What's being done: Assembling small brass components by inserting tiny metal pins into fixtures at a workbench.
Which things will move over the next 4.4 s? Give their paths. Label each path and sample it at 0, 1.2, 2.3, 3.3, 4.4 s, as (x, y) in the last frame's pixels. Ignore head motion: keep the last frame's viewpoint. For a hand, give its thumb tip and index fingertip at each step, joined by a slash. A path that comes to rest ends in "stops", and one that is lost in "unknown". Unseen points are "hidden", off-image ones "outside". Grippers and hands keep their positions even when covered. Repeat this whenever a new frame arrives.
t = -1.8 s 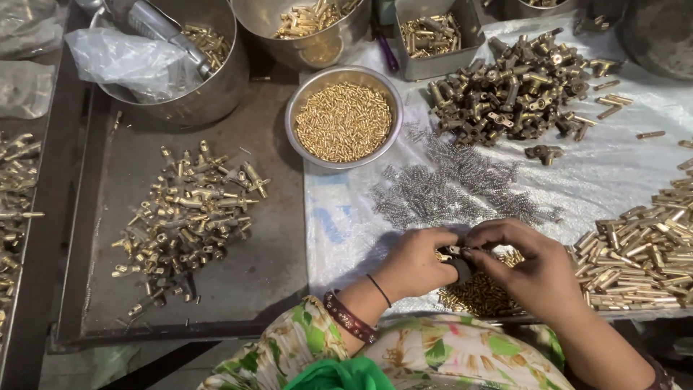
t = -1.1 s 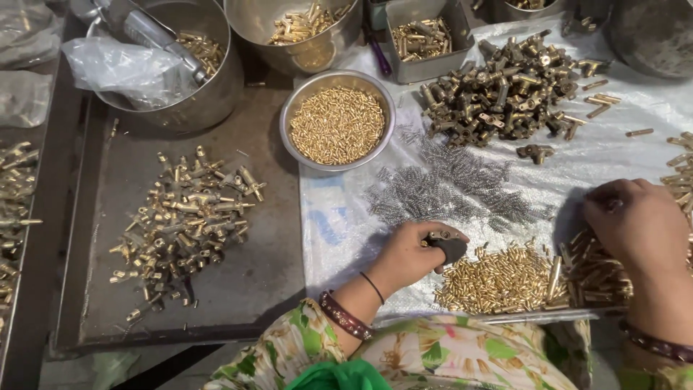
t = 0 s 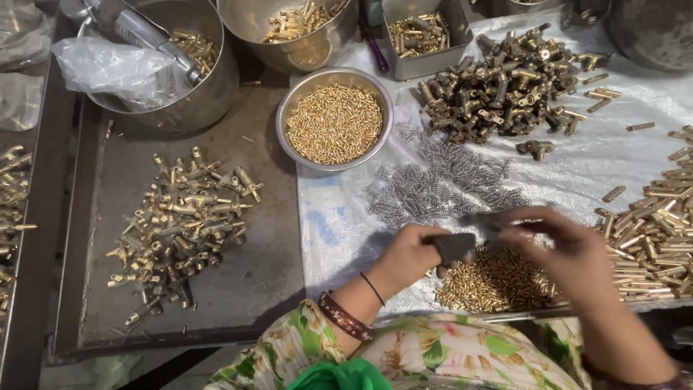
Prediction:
bunch of brass valve bodies: (444, 263) (433, 259) (436, 256) (437, 259) (432, 241)
left hand: (455, 247)/(465, 252) (440, 224)/(456, 238) (444, 219)/(458, 238) (441, 233)/(446, 249) (429, 224)/(447, 209)
right hand: (508, 241)/(508, 222) (465, 253)/(464, 238) (463, 247)/(467, 232) (460, 256)/(464, 243) (466, 269)/(460, 246)

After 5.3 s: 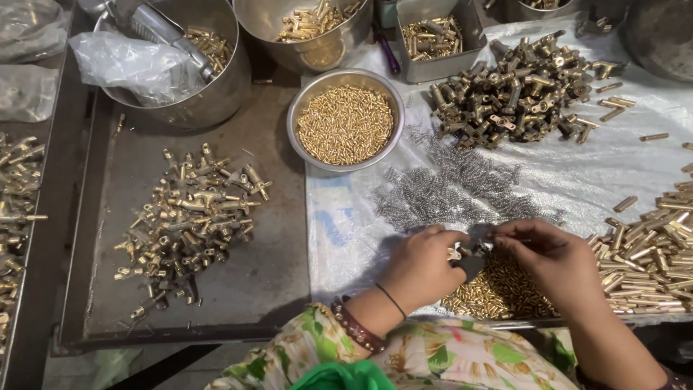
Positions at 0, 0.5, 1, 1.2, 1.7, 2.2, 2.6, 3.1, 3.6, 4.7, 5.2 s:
bunch of brass valve bodies: (463, 251) (460, 247) (344, 217) (220, 195) hidden hidden hidden hidden hidden hidden hidden
bunch of brass valve bodies: hidden hidden hidden hidden (444, 227) (465, 250) (471, 248) (464, 247) (446, 247) (443, 252) (443, 256)
short brass rod: (625, 204) (625, 204) (625, 204) (625, 204) (599, 174) (607, 174) stops
left hand: (470, 266)/(467, 242) (466, 260)/(466, 239) (359, 231)/(362, 198) (221, 220)/(213, 189) (449, 249)/(455, 221) (470, 271)/(473, 254) (456, 271)/(467, 244) (469, 267)/(475, 260) (441, 237)/(455, 252) (440, 229)/(454, 247) (444, 228)/(458, 247)
right hand: (508, 240)/(504, 228) (494, 247)/(492, 238) (600, 208)/(611, 200) (626, 227)/(638, 218) (574, 200)/(572, 194) (494, 240)/(485, 235) (496, 237)/(487, 233) (489, 241)/(482, 234) (541, 228)/(538, 214) (467, 256)/(466, 242) (462, 257)/(464, 244)

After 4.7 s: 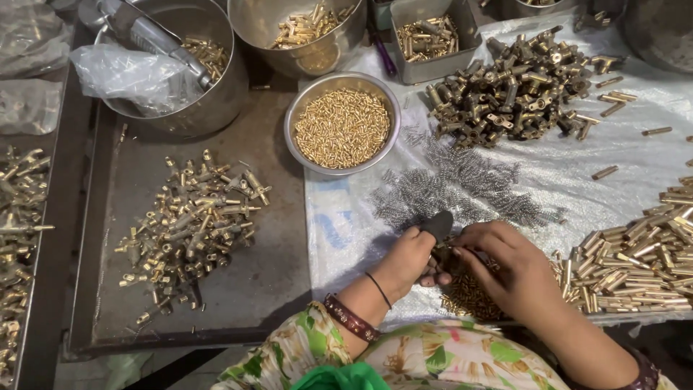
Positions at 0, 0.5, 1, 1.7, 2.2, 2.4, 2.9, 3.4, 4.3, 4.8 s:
bunch of brass valve bodies: (441, 253) (441, 258) (445, 266) hidden hidden hidden hidden hidden hidden (458, 243)
heap of dark brass valve bodies: (509, 91) (509, 91) (509, 91) (511, 101) (489, 108) (497, 119) (498, 132) (503, 130) (491, 129) (493, 115)
left hand: (438, 231)/(452, 248) (441, 230)/(456, 248) (450, 236)/(457, 249) (471, 282)/(481, 287) (468, 278)/(480, 286) (471, 282)/(479, 288) (462, 276)/(475, 282) (447, 258)/(469, 252) (453, 263)/(469, 252) (466, 266)/(481, 245)
right hand: (464, 258)/(462, 243) (458, 259)/(460, 246) (538, 123)/(535, 116) (561, 37)/(587, 21) (534, 116)/(543, 104) (532, 80)/(543, 55) (546, 89)/(549, 78) (646, 87)/(612, 93) (556, 127)/(557, 102) (549, 215)/(553, 184)

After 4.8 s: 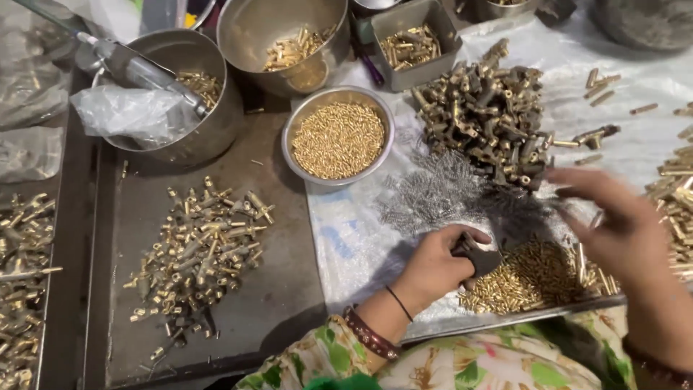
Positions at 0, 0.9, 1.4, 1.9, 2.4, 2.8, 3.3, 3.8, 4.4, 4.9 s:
bunch of brass valve bodies: (463, 245) (468, 251) (469, 247) (465, 247) (471, 249) (476, 255) (447, 245) (447, 249) (451, 258) (453, 255)
left hand: (474, 267)/(486, 244) (468, 275)/(476, 248) (466, 268)/(476, 243) (469, 268)/(485, 249) (469, 268)/(477, 238) (475, 274)/(490, 254) (451, 218)/(465, 238) (444, 220)/(465, 244) (449, 231)/(465, 241) (457, 228)/(465, 256)
right hand: (548, 209)/(548, 179) (509, 250)/(502, 236) (505, 236)/(496, 220) (567, 158)/(573, 151) (498, 241)/(490, 228) (504, 242)/(491, 231) (500, 262)/(487, 239) (488, 266)/(494, 253) (476, 253)/(474, 237) (542, 177)/(560, 154)

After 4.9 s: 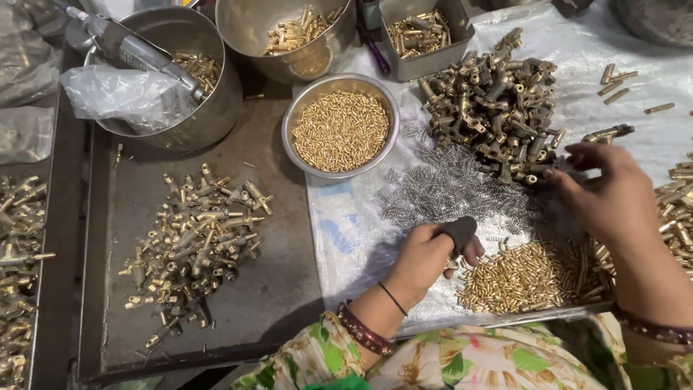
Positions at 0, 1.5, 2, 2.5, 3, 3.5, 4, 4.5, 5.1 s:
bunch of brass valve bodies: (457, 256) (451, 235) (460, 243) (463, 252) (459, 257) (445, 249) (453, 255) (461, 270) (458, 262)
short brass rod: hidden hidden (490, 229) (479, 244) hidden hidden hidden hidden hidden
left hand: (463, 227)/(469, 257) (472, 247)/(473, 232) (472, 260)/(477, 245) (472, 268)/(475, 255) (467, 238)/(477, 247) (450, 208)/(468, 234) (450, 226)/(465, 236) (474, 251)/(488, 250) (463, 231)/(482, 237)
right hand: (554, 177)/(574, 152) (596, 168)/(598, 155) (512, 232)/(509, 214) (492, 245)/(488, 232) (496, 243)/(491, 227) (478, 278)/(463, 255) (478, 252)/(478, 236) (536, 200)/(534, 185) (520, 219)/(514, 195)

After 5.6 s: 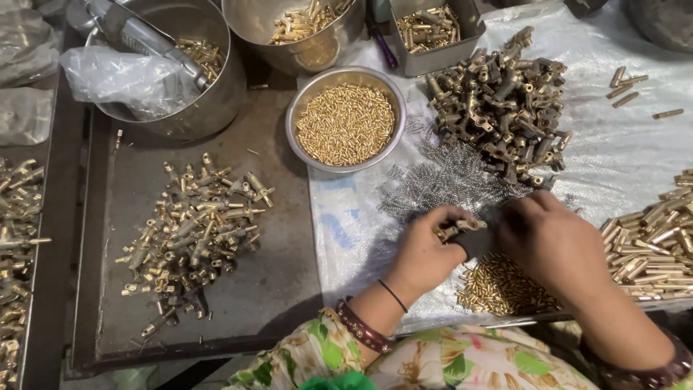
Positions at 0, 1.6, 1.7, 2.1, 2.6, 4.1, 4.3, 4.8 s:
bunch of brass valve bodies: (458, 229) (476, 257) (476, 254) (473, 254) (477, 260) (453, 266) (454, 268) hidden
short brass rod: (668, 114) hidden hidden (491, 240) (493, 256) hidden hidden hidden
left hand: (468, 246)/(471, 222) (488, 275)/(493, 253) (484, 273)/(487, 254) (491, 273)/(487, 245) (496, 280)/(490, 260) (458, 224)/(473, 231) (465, 228)/(476, 238) (317, 219)/(325, 201)
right hand: (501, 226)/(511, 213) (667, 135)/(664, 134) unknown

